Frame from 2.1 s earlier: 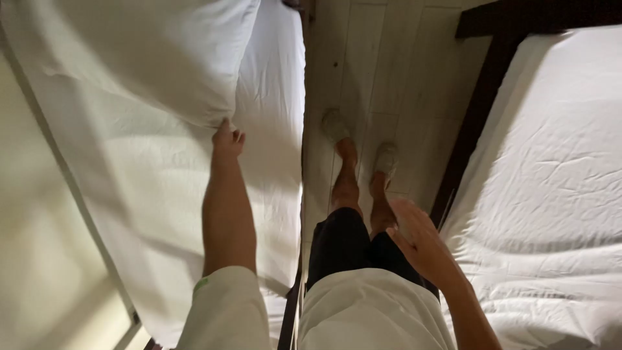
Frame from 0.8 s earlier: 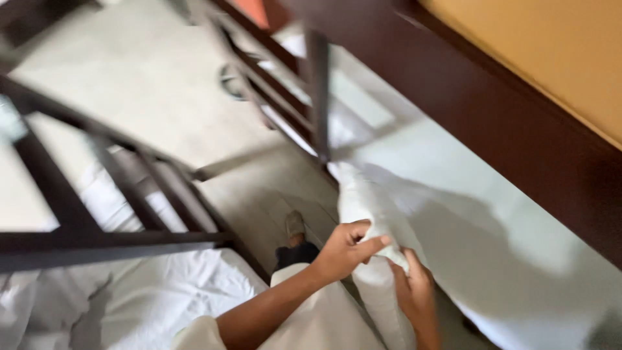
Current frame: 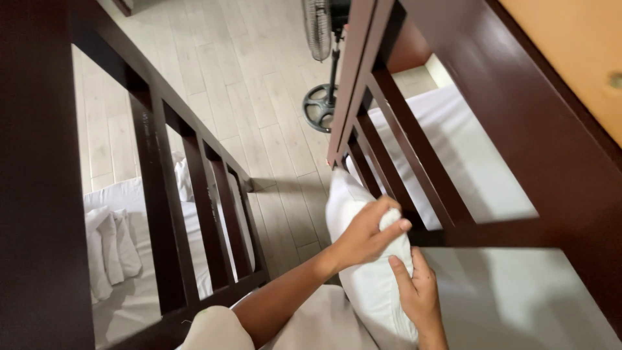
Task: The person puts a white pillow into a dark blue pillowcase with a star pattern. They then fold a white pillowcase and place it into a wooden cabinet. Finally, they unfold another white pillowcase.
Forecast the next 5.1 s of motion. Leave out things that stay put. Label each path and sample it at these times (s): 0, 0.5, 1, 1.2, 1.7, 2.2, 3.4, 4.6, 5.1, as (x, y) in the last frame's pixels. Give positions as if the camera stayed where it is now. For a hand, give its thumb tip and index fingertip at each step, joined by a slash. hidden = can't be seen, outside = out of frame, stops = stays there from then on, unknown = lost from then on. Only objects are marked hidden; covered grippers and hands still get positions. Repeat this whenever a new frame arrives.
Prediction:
white zippered pillowcase: (369, 267) (324, 137) (337, 46) (321, 23) outside outside outside outside outside
left hand: (404, 225)/(399, 216) (304, 68)/(302, 76) outside outside outside outside outside outside outside
right hand: (394, 262)/(394, 256) (355, 188)/(371, 150) (389, 82)/(397, 76) (378, 47)/(382, 46) outside outside outside outside outside

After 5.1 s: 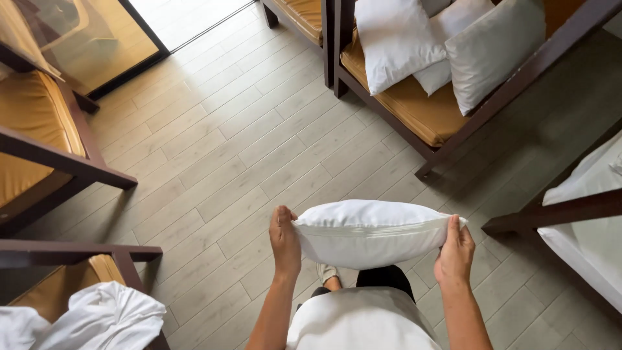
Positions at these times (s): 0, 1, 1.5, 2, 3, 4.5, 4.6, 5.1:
white zippered pillowcase: (369, 233) (474, 197) (473, 196) (476, 134) (405, 43) (399, 16) stops
left hand: (279, 205)/(295, 220) (374, 180)/(380, 184) (439, 185)/(435, 198) (439, 133)/(436, 145) (374, 54)/(385, 43) (368, 50)/(365, 49) (369, 45)/(366, 44) (367, 39)/(364, 39)
right hand: (455, 216)/(448, 213) (597, 225)/(577, 214) (536, 241)/(534, 248) (475, 188)/(485, 192) (360, 71)/(362, 71) (364, 56)/(367, 57) (363, 54)/(368, 54) (362, 57)/(364, 60)

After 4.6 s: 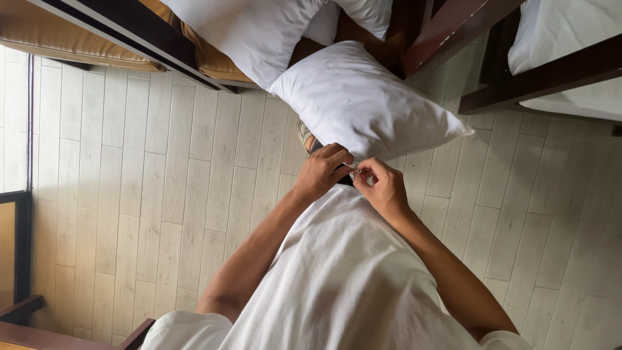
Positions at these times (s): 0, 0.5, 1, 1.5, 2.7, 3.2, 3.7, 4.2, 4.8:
white zippered pillowcase: (364, 104) (366, 102) (361, 96) (357, 96) (344, 95) (351, 93) (351, 97) (351, 103) (339, 119)
dark blue star-patterned pillow: hidden hidden hidden hidden hidden hidden (303, 178) (344, 165) (394, 149)
left hand: (356, 169)/(350, 163) (350, 167)/(345, 162) (334, 162)/(331, 158) (329, 166)/(321, 145) (354, 147)/(353, 136) (357, 144)/(351, 143) (398, 138)/(399, 123) (390, 142)/(389, 137) (389, 145)/(386, 143)
right hand: (354, 174)/(359, 171) (354, 174)/(357, 173) (360, 165)/(366, 173) (357, 155)/(362, 161) (358, 145)/(365, 146) (394, 136)/(399, 139) (404, 134)/(407, 140) (411, 140)/(411, 141) (422, 136)/(422, 136)

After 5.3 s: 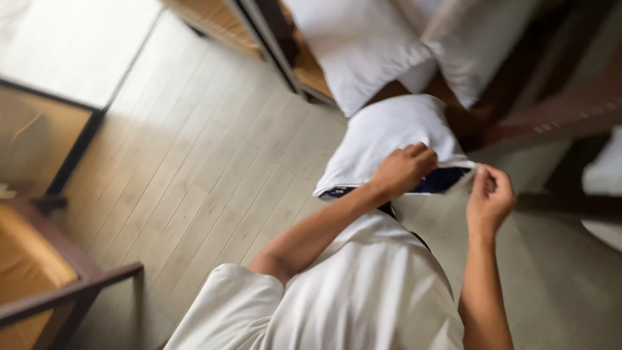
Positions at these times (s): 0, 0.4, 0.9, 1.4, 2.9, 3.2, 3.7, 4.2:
white zippered pillowcase: (394, 141) (389, 152) (392, 154) (285, 216) (237, 165) (273, 176) (260, 121) (247, 176)
dark blue star-patterned pillow: (435, 181) (400, 189) (387, 188) (351, 222) (280, 183) (305, 165) (298, 132) (286, 159)
left hand: (433, 166)/(431, 160) (337, 186)/(338, 178) (322, 157)/(332, 155) (311, 193)/(325, 196) (263, 189)/(244, 182) (295, 216)/(282, 199) (261, 202)/(268, 198) (225, 146)/(247, 147)
right hand: (481, 171)/(482, 169) (480, 179)/(477, 180) (485, 196)/(483, 192) (388, 210)/(394, 197) (280, 120)/(296, 126) (331, 115)/(326, 114) (340, 108)/(333, 95) (331, 156)/(346, 150)

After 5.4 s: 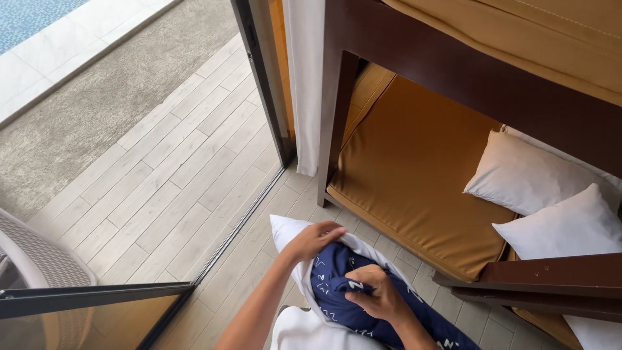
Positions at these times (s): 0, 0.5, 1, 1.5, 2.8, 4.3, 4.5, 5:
white zippered pillowcase: (301, 253) (292, 294) (291, 265) (364, 158) (302, 221) (337, 188) (340, 211) (336, 192)
dark blue star-patterned pillow: (364, 297) (393, 281) (381, 287) (400, 241) (389, 252) (424, 236) (417, 229) (415, 228)
left hand: (343, 231)/(343, 231) (341, 250)/(349, 260) (333, 274)/(337, 251) (339, 211)/(346, 201) (290, 217)/(292, 225) (370, 195)/(358, 198) (359, 177)/(357, 184) (367, 208)/(368, 208)
right hand: (343, 298)/(345, 291) (417, 230)/(418, 254) (392, 237)/(392, 229) (396, 230)/(402, 228) (370, 264)/(377, 265) (356, 257)/(363, 270) (402, 257)/(397, 256) (385, 268)/(392, 249)

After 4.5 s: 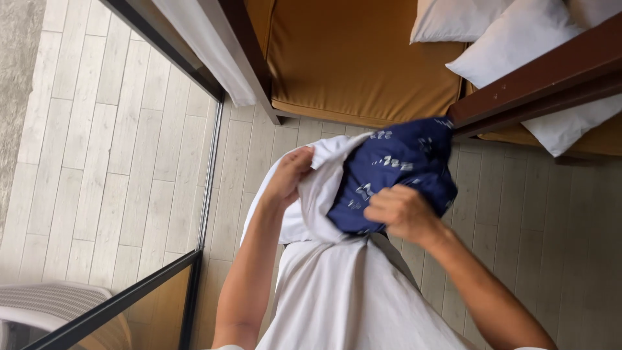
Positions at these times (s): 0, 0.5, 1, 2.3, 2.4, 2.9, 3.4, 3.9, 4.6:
white zippered pillowcase: (306, 194) (292, 179) (299, 174) (260, 185) (260, 181) (288, 154) (257, 166) (269, 168) (275, 183)
dark blue star-patterned pillow: (394, 180) (388, 183) (373, 192) (388, 189) (386, 198) (391, 197) (385, 151) (375, 202) (379, 199)
left hand: (312, 149)/(313, 158) (330, 183)/(334, 179) (295, 173)/(301, 158) (312, 176)/(310, 174) (300, 174)/(301, 170) (300, 162)/(286, 163) (330, 181)/(330, 177) (290, 201)/(285, 188) (273, 166)/(264, 160)
right hand: (387, 214)/(380, 217) (368, 239)/(373, 212) (349, 147)/(359, 141) (337, 232)/(347, 179) (347, 205)/(356, 183) (327, 235)/(345, 239) (396, 226)/(400, 212) (349, 188)/(360, 177) (368, 220)/(385, 223)

